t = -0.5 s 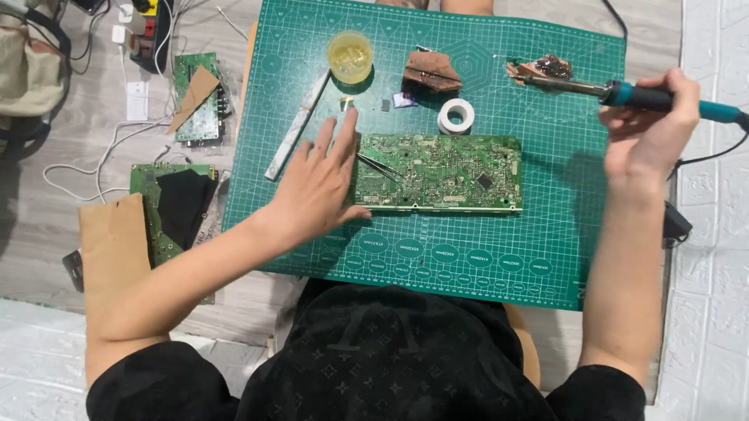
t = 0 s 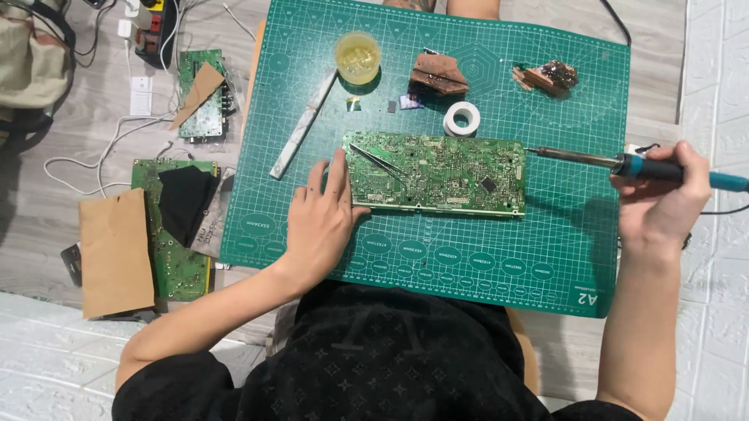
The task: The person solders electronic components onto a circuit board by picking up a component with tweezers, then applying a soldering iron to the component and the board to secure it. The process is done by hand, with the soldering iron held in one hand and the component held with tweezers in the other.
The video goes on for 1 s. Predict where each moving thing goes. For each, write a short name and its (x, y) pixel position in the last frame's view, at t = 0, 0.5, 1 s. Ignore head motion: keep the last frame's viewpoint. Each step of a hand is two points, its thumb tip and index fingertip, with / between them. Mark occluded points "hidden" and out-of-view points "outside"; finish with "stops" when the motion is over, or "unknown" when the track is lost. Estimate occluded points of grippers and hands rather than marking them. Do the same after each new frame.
teal-handled soldering iron: (631, 165) (592, 146) (550, 105)
left hand: (368, 207)/(340, 167) (363, 240)/(349, 238) (301, 307)/(282, 306)
right hand: (690, 149)/(662, 161) (641, 130)/(624, 145) (594, 94)/(575, 106)

